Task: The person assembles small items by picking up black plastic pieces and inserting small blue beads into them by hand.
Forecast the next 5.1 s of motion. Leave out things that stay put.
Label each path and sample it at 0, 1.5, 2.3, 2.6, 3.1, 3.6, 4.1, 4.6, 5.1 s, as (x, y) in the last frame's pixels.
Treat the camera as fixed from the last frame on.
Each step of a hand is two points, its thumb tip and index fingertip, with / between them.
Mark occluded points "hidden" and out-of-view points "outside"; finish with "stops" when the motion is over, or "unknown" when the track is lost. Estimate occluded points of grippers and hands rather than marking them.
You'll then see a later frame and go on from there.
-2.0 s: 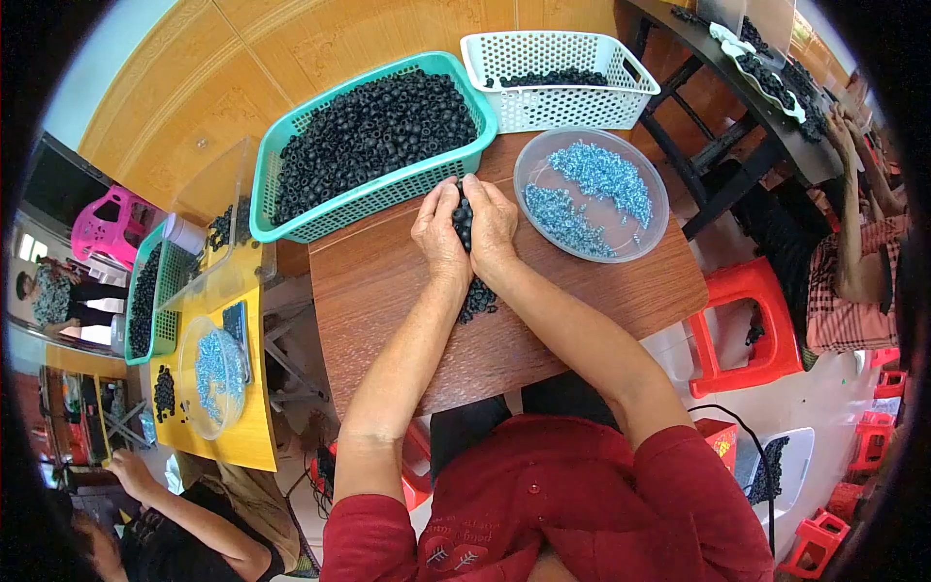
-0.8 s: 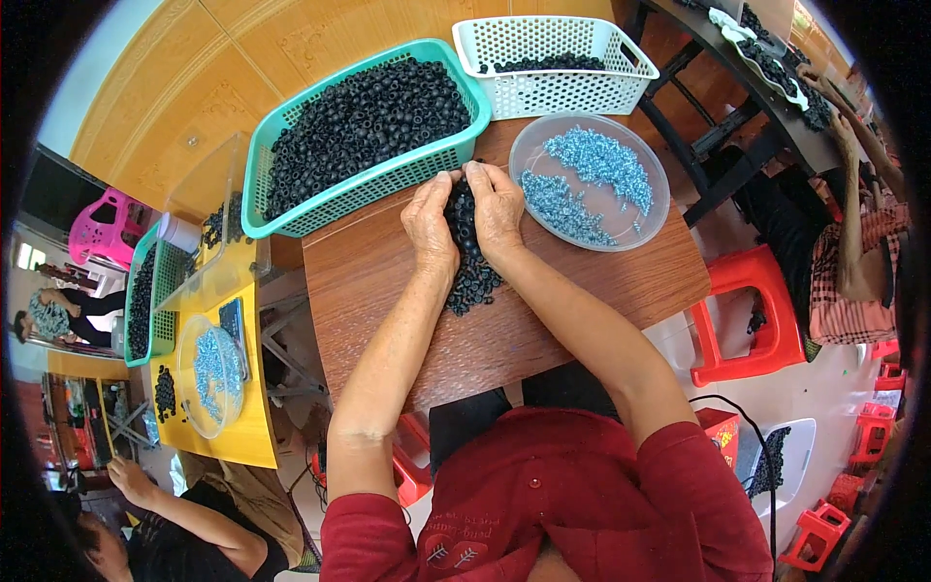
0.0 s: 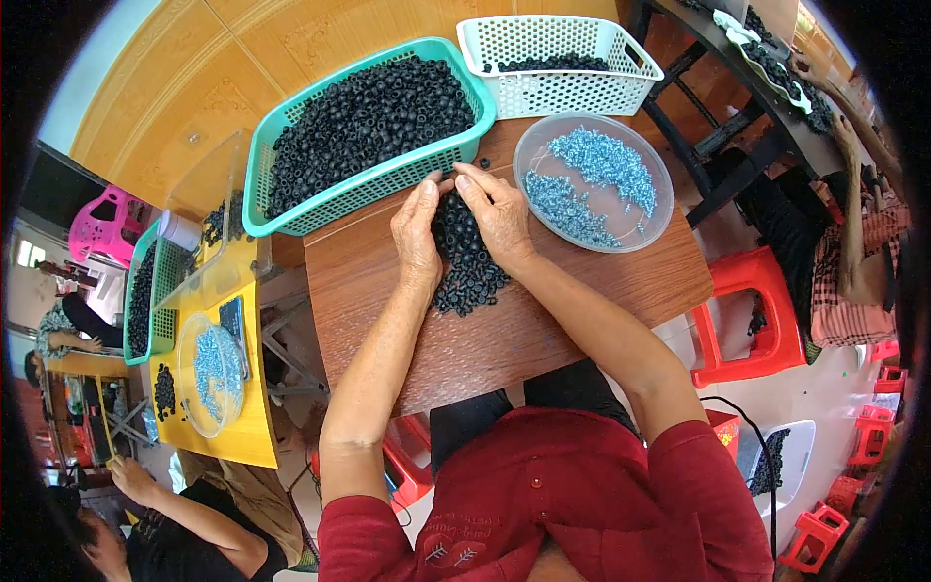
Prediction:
left hand: (427, 185)/(438, 177) (401, 207)/(402, 196) (439, 200)/(447, 181) (398, 203)/(404, 182) (405, 224)/(417, 194) (489, 271)/(480, 255) (486, 264)/(479, 256) (498, 304)/(492, 285) (521, 317)/(507, 295)
right hand: (461, 185)/(460, 169) (496, 219)/(480, 196) (479, 184)/(482, 186) (496, 181)/(482, 179) (486, 191)/(470, 183) (535, 239)/(523, 228) (550, 265)/(543, 252) (525, 305)/(522, 290) (529, 311)/(529, 297)

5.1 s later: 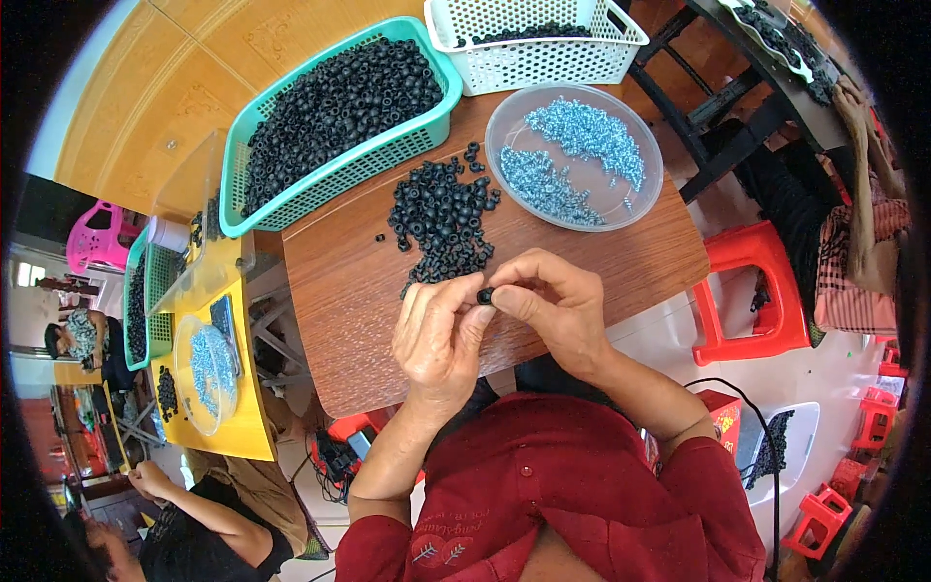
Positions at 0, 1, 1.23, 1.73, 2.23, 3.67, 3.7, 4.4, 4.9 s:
round black plastic cap: (486, 295) (527, 329) (526, 329) (524, 331) (524, 334) (477, 340) (476, 340) (465, 354) (394, 352)
left hand: (491, 307)/(474, 284) (526, 336)/(523, 321) (529, 340)/(525, 323) (527, 341)/(521, 325) (526, 345)/(523, 329) (487, 352)/(479, 334) (485, 351)/(477, 333) (469, 364)/(462, 344) (389, 363)/(390, 346)
right hand: (498, 300)/(498, 285) (634, 186)/(628, 177) (617, 186)/(606, 180) (633, 192)/(629, 186) (600, 201)/(602, 197) (482, 338)/(500, 338) (481, 339)/(499, 339) (471, 349)/(479, 347) (379, 244)/(377, 236)

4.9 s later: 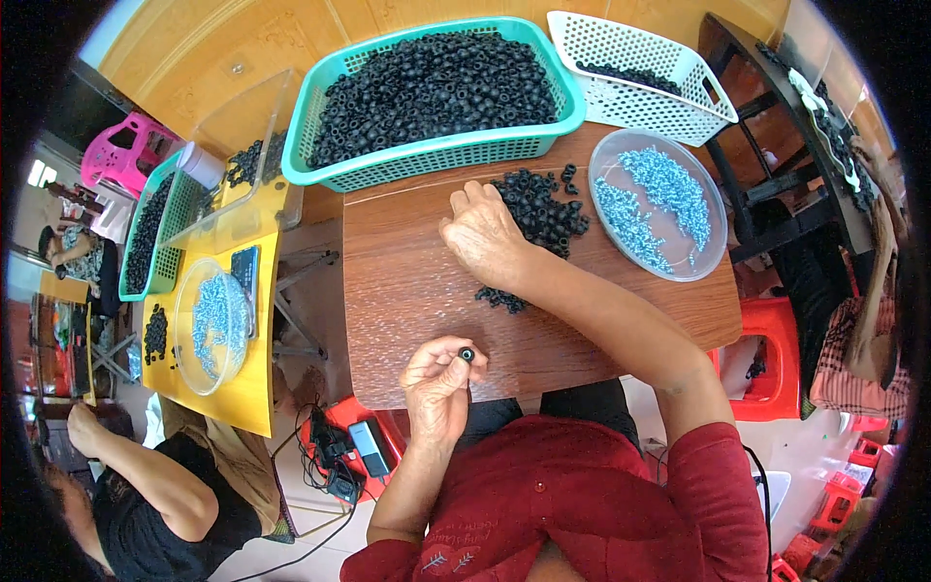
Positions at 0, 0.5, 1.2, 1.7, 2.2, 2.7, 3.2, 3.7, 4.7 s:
round black plastic cap: (467, 354) (458, 333) (568, 387) (580, 461) (574, 467) (587, 465) (580, 432) (573, 395) (576, 349)
small blue bead: (467, 354) (458, 333) hidden hidden hidden hidden hidden hidden hidden
small black plastic insert: hidden hidden (576, 388) (587, 460) hidden hidden hidden hidden hidden
left hand: (461, 364)/(462, 346) (456, 342)/(456, 322) (563, 397)/(556, 368) (576, 469)/(570, 439) (575, 477)/(568, 453) (589, 473)/(583, 455) (585, 443)/(579, 424) (569, 403)/(565, 383) (571, 358)/(571, 342)
right hand: (460, 238)/(458, 229) (486, 279)/(481, 270) (587, 385)/(582, 382) (601, 464)/(599, 455) (586, 469)/(588, 458) (597, 468)/(598, 453) (587, 435)/(592, 427) (587, 403)/(597, 399) (587, 360)/(598, 353)

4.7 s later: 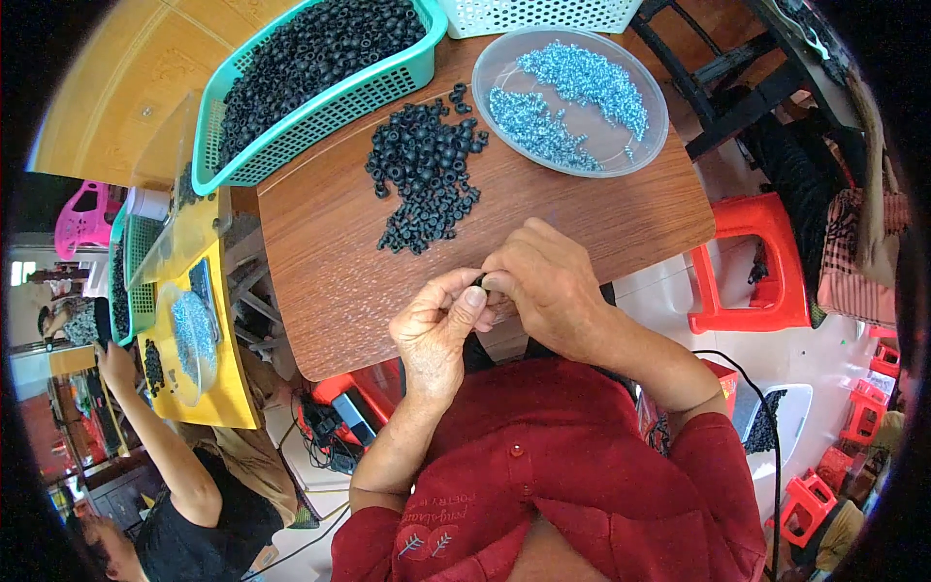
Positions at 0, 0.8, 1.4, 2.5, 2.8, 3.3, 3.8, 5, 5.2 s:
left hand: (477, 292)/(477, 274) (465, 285)/(464, 265) (457, 266)/(462, 260) (456, 272)/(476, 282) (459, 283)/(472, 273) (458, 293)/(464, 283) (465, 285)/(476, 281) (431, 379)/(432, 373) (432, 411)/(432, 407)
right hand: (495, 291)/(504, 282) (497, 281)/(482, 266) (475, 298)/(479, 268) (477, 302)/(477, 268) (473, 290)/(473, 255) (478, 286)/(470, 265) (478, 304)/(488, 274) (625, 141)/(613, 111) (611, 334)/(598, 321)

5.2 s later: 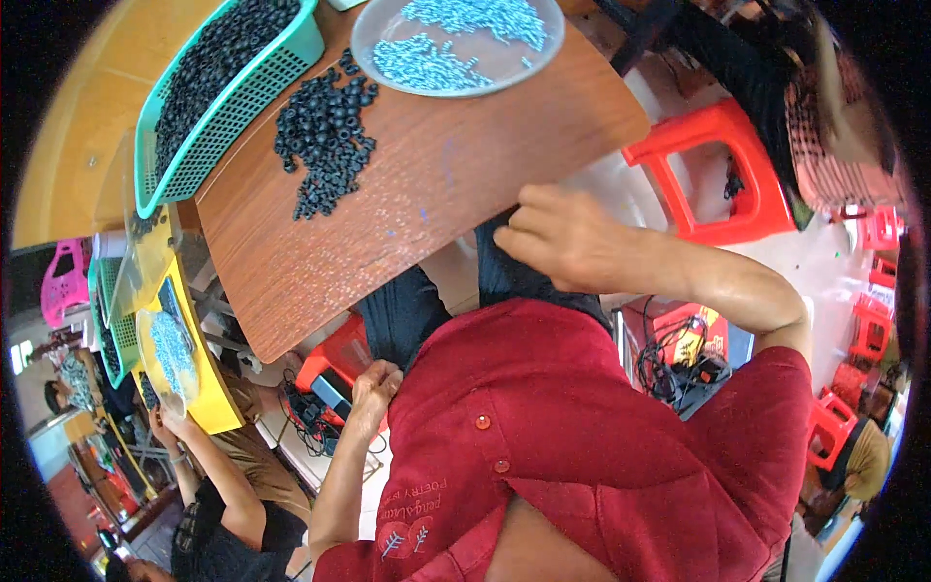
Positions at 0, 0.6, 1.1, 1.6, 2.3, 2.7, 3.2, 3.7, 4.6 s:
round black plastic cap: hidden hidden hidden hidden hidden hidden (282, 192) (308, 176) (387, 192)
left hand: (396, 374)/(396, 370) (403, 361)/(388, 339) (403, 340)/(394, 323) (414, 334)/(408, 316) (320, 306)/(318, 289) (288, 177)/(274, 172) (281, 201)/(282, 184) (311, 189)/(293, 169) (376, 194)/(384, 189)
right hand: (538, 248)/(513, 234) (551, 273)/(557, 265) (568, 289)/(570, 281) (548, 271)/(553, 266) (521, 302)/(512, 297) (468, 299)/(443, 287) (353, 198)/(334, 185) (319, 176)/(313, 162) (527, 54)/(527, 51)

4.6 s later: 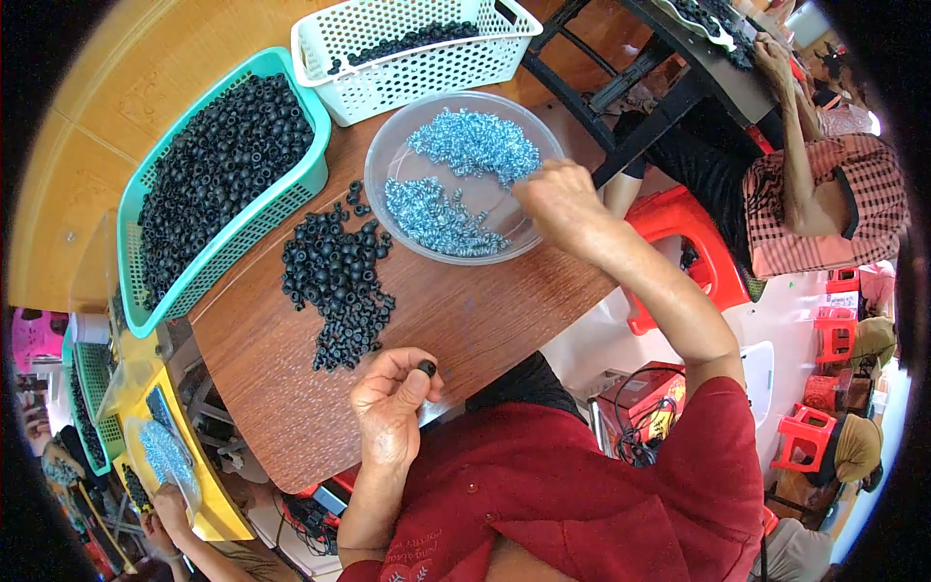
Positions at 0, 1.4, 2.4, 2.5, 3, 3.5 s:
round black plastic cap: (426, 368) (423, 356) (383, 376) (379, 380) (349, 413) (350, 415)
left hand: (419, 373)/(421, 362) (420, 361)/(424, 349) (384, 386)/(385, 367) (378, 390)/(379, 369) (342, 421)/(347, 404) (339, 422)/(347, 409)
right hand: (531, 207)/(531, 204) (481, 255)/(488, 247) (393, 374)/(413, 373) (390, 384)/(405, 381) (386, 348)/(374, 344) (390, 351)/(382, 344)

